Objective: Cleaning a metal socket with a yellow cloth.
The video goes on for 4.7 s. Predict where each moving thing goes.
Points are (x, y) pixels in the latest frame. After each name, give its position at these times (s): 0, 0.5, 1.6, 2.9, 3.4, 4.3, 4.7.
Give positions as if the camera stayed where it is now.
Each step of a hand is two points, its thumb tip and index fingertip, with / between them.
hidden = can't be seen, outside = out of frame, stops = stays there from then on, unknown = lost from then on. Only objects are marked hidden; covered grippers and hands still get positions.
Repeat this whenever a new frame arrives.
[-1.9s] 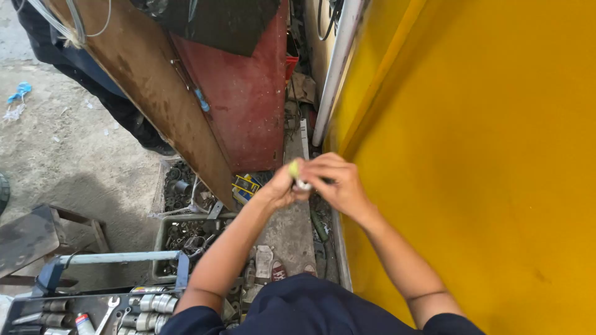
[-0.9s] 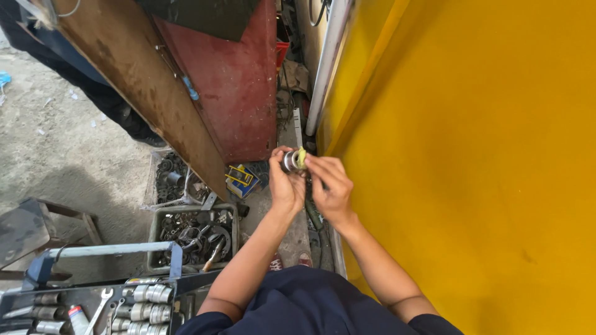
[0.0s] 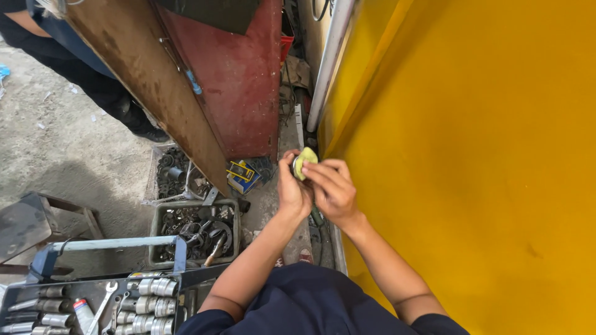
large silver metal socket: (295, 167) (296, 178) (300, 177) (300, 169) (298, 164) (313, 172) (315, 163)
small yellow cloth: (305, 162) (299, 168) (311, 169) (316, 166) (309, 178) (312, 161) (310, 168)
left hand: (288, 156)/(296, 153) (286, 163)/(300, 161) (289, 165)/(301, 164) (288, 156)/(300, 155) (283, 154)/(294, 152) (304, 148)/(314, 156) (308, 146)/(317, 153)
right hand: (311, 176)/(305, 169) (309, 176)/(301, 169) (317, 176)/(313, 166) (319, 174)/(318, 168) (315, 182)/(313, 178) (322, 173)/(316, 156) (318, 176)/(316, 167)

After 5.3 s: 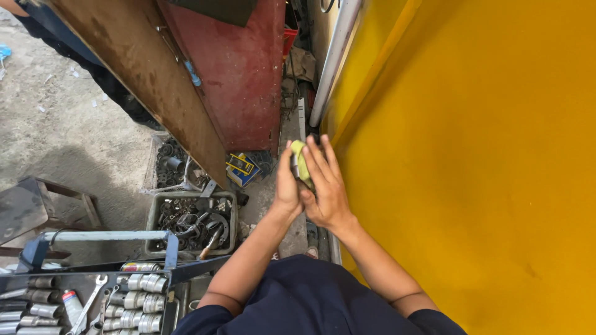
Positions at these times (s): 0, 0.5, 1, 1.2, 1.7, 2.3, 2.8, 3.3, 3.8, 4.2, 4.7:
large silver metal socket: (295, 167) (290, 171) (296, 171) (295, 173) (301, 175) (293, 158) (292, 155) (298, 152) (306, 140) (319, 145) (327, 152)
small yellow cloth: (300, 158) (292, 159) (299, 154) (294, 160) (294, 154) (299, 159) (298, 166) (299, 168) (342, 147) (331, 140) (329, 140)
left hand: (286, 146)/(308, 145) (279, 151)/(300, 150) (278, 153)/(293, 149) (277, 150)/(297, 151) (300, 162)/(300, 148) (278, 145)/(296, 148) (278, 141)/(299, 145) (284, 142)/(301, 145) (311, 144)/(302, 123) (328, 153)/(320, 126) (329, 162)/(313, 118)
right hand: (302, 188)/(305, 147) (299, 180)/(298, 147) (313, 166)/(309, 153) (309, 177)/(302, 164) (298, 185)/(303, 152) (300, 182)/(308, 155) (302, 191)/(306, 160) (310, 174)/(306, 160) (344, 153)/(345, 143) (343, 149)/(343, 140) (339, 150)/(334, 140)

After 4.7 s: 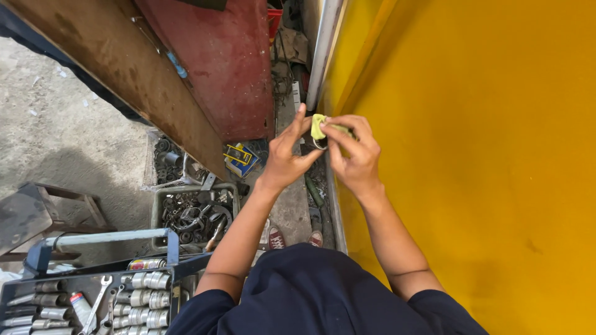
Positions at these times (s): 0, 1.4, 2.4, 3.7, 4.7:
large silver metal socket: (319, 139) (313, 140) (303, 124) (283, 136) (286, 138)
small yellow cloth: (319, 127) (308, 144) (309, 120) (287, 135) (300, 132)
left hand: (322, 149)/(302, 104) (314, 152)/(295, 98) (312, 142)/(310, 104) (281, 119)/(289, 129) (279, 118)/(288, 126)
right hand: (331, 135)/(325, 126) (324, 161)/(318, 155) (329, 130)/(319, 122) (299, 148)/(288, 138) (305, 142)/(303, 136)

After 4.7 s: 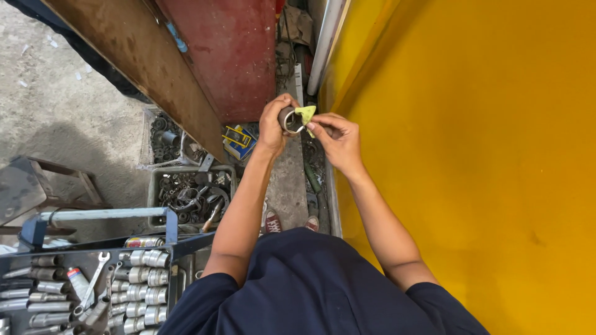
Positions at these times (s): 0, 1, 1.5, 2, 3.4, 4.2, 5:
large silver metal socket: (291, 120) (298, 120) (306, 123) (305, 122) (296, 117) (287, 115) (283, 116)
small yellow cloth: (306, 114) (318, 112) (317, 118) (316, 123) (298, 125) (293, 120) (295, 126)
left hand: (284, 99)/(293, 108) (287, 101)/(294, 112) (297, 103)/(303, 114) (294, 103)/(298, 113) (291, 99)/(298, 107) (278, 98)/(288, 104) (268, 103)/(283, 106)
right hand: (311, 126)/(309, 119) (323, 127)/(325, 103) (316, 134)/(311, 126) (320, 137)/(313, 127) (299, 129)/(294, 126) (297, 131)/(297, 123) (298, 124)/(290, 119)

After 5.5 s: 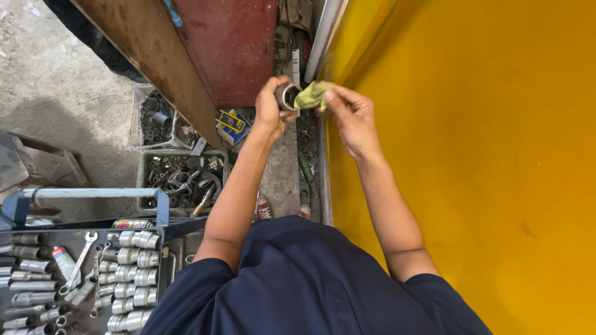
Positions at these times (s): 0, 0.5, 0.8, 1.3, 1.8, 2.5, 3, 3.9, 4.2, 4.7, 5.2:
large silver metal socket: (287, 96) (299, 106) (297, 106) (300, 106) (305, 106) (307, 97) (300, 89) (308, 98) (314, 104) stops
small yellow cloth: (313, 95) (314, 105) (314, 108) (314, 106) (318, 104) (328, 107) (318, 112) (318, 98) (325, 101) (330, 98) (320, 102)
left hand: (280, 79)/(290, 86) (296, 91)/(302, 101) (294, 90)/(301, 101) (297, 88)/(302, 98) (300, 87)/(306, 98) (309, 76)/(312, 84) (315, 86)/(312, 78) (314, 100)/(314, 83) (313, 106)/(321, 89) (317, 103)/(322, 86) (319, 100)/(322, 86)
right hand: (326, 95)/(320, 86) (308, 107)/(319, 96) (304, 107)/(312, 102) (308, 105)/(317, 98) (312, 103)/(324, 102) (330, 110)/(339, 104) (320, 112)/(324, 106) (323, 115)/(314, 101) (325, 120)/(317, 107) (328, 115)/(320, 102) (324, 109)/(324, 99)

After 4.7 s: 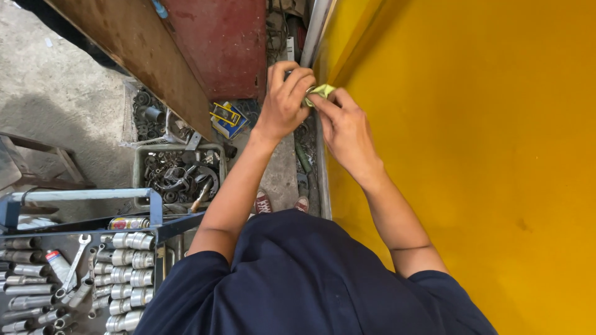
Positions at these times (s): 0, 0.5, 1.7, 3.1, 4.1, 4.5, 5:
large silver metal socket: (306, 94) (307, 94) (292, 100) (308, 103) (130, 213) outside outside
small yellow cloth: (320, 92) (310, 97) (301, 105) (330, 86) (135, 186) (87, 318) (118, 322)
left hand: (308, 97)/(312, 79) (310, 94)/(312, 78) (301, 84)/(293, 83) (311, 108)/(312, 89) (140, 214)/(118, 203) (104, 333)/outside outside
right hand: (319, 109)/(310, 97) (315, 104)/(315, 93) (308, 103)/(298, 100) (338, 90)/(332, 82) (145, 186)/(134, 179) (98, 312)/(83, 312) (119, 324)/(112, 325)

